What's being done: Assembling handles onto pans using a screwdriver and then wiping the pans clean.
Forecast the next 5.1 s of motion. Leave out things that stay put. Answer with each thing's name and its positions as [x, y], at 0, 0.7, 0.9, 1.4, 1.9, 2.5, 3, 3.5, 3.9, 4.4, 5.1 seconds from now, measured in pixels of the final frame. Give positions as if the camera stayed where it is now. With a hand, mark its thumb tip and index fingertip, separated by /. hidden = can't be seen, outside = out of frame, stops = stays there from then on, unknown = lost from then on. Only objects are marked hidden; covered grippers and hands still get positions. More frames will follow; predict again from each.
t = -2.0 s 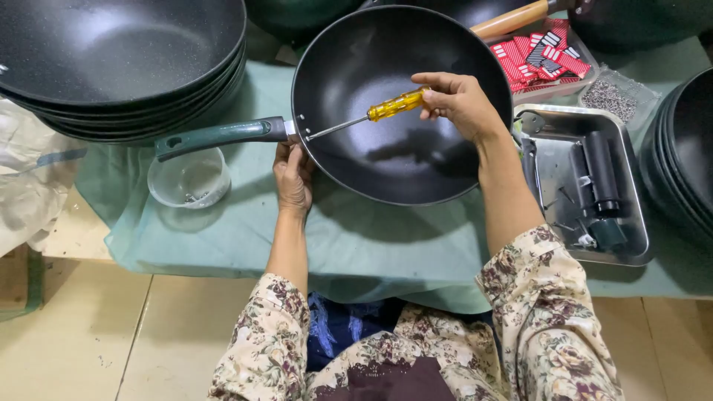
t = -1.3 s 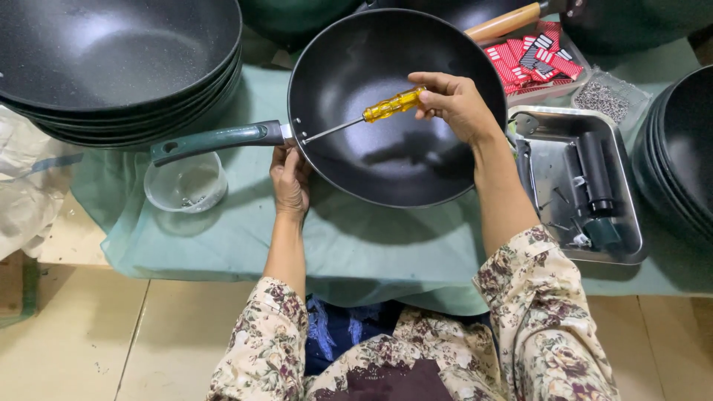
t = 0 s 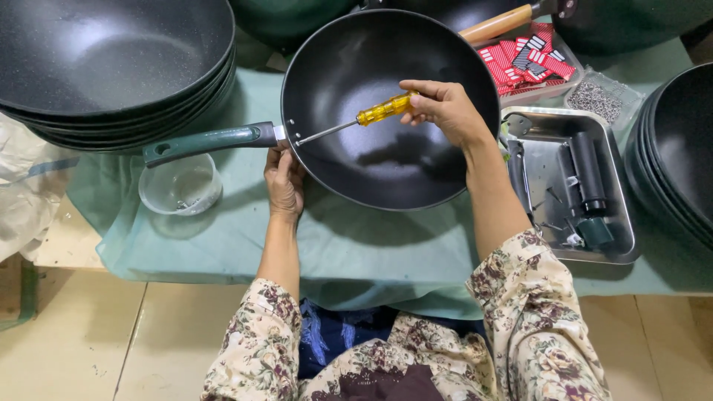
right hand: [410, 101]/[402, 84] [409, 98]/[403, 80] [411, 95]/[405, 78] [413, 94]/[405, 83] [411, 93]/[405, 86] [409, 102]/[399, 92] [408, 91]/[404, 106] [409, 101]/[401, 87] [408, 88]/[402, 100] [410, 105]/[402, 87] [411, 103]/[404, 89]

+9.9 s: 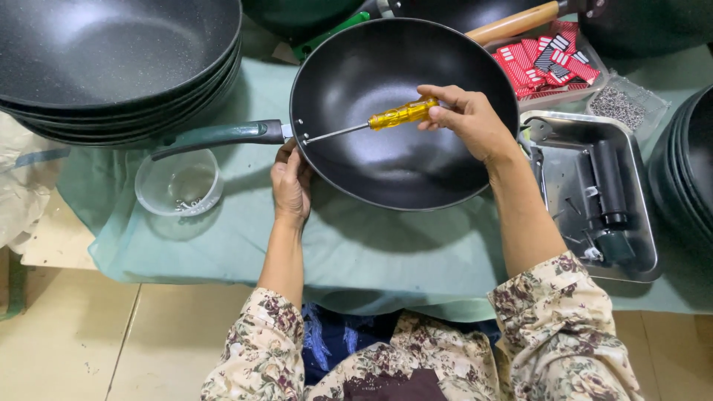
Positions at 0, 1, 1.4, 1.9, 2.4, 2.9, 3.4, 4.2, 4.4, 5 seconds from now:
right hand: [425, 110]/[417, 90] [427, 108]/[419, 104] [428, 119]/[421, 99] [428, 119]/[420, 100] [429, 101]/[420, 101] [430, 108]/[421, 91] [428, 115]/[420, 92] [428, 104]/[419, 97] [429, 113]/[417, 91] [427, 110]/[419, 91]

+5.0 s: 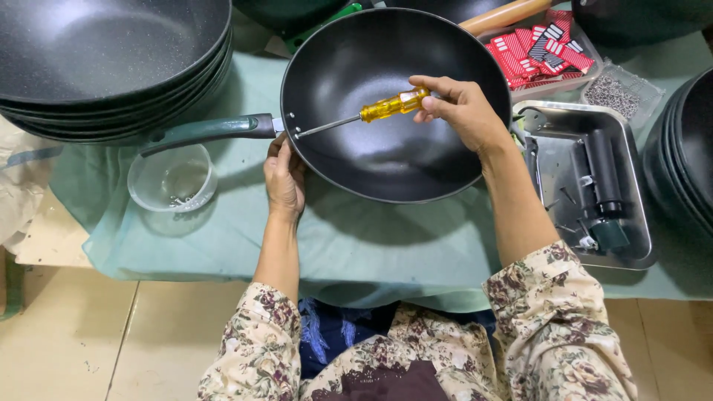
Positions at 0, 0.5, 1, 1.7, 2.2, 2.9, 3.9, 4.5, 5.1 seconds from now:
right hand: [421, 101]/[412, 83] [423, 100]/[414, 83] [421, 99]/[412, 85] [421, 74]/[412, 69] [415, 75]/[406, 71] [418, 77]/[410, 75] stops

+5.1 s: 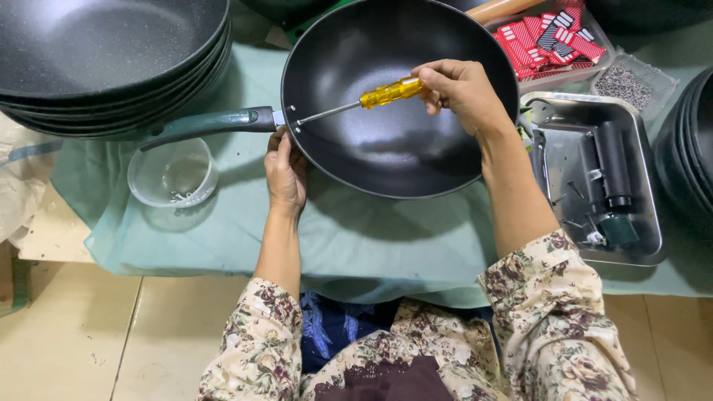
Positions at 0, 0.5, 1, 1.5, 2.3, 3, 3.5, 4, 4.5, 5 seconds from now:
yellow-handled screwdriver: [369, 100] [369, 98] [369, 98] [369, 97] [366, 84] [369, 93] [371, 100] [370, 91] stops
right hand: [418, 74]/[412, 75] [420, 78]/[413, 63] [420, 71]/[408, 67] [419, 80]/[408, 66] [421, 65]/[413, 57] [422, 80]/[412, 78] [422, 88]/[412, 91] [422, 85]/[413, 62] [423, 72]/[413, 65] [424, 69]/[414, 71]

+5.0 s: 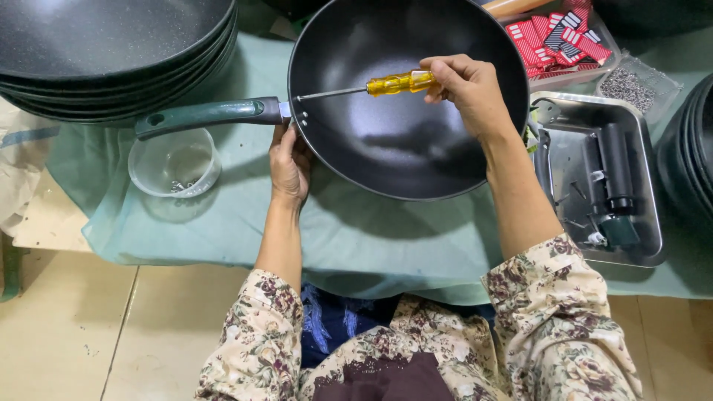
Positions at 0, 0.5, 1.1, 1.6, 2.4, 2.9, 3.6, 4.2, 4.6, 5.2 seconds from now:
right hand: [433, 65]/[422, 67] [432, 65]/[422, 64] [433, 68]/[425, 62] [434, 70]/[425, 56] [432, 72]/[422, 60] [433, 66]/[421, 72] [432, 71]/[423, 67] [433, 72]/[424, 65] [431, 80]/[426, 56] [432, 83]/[426, 61]

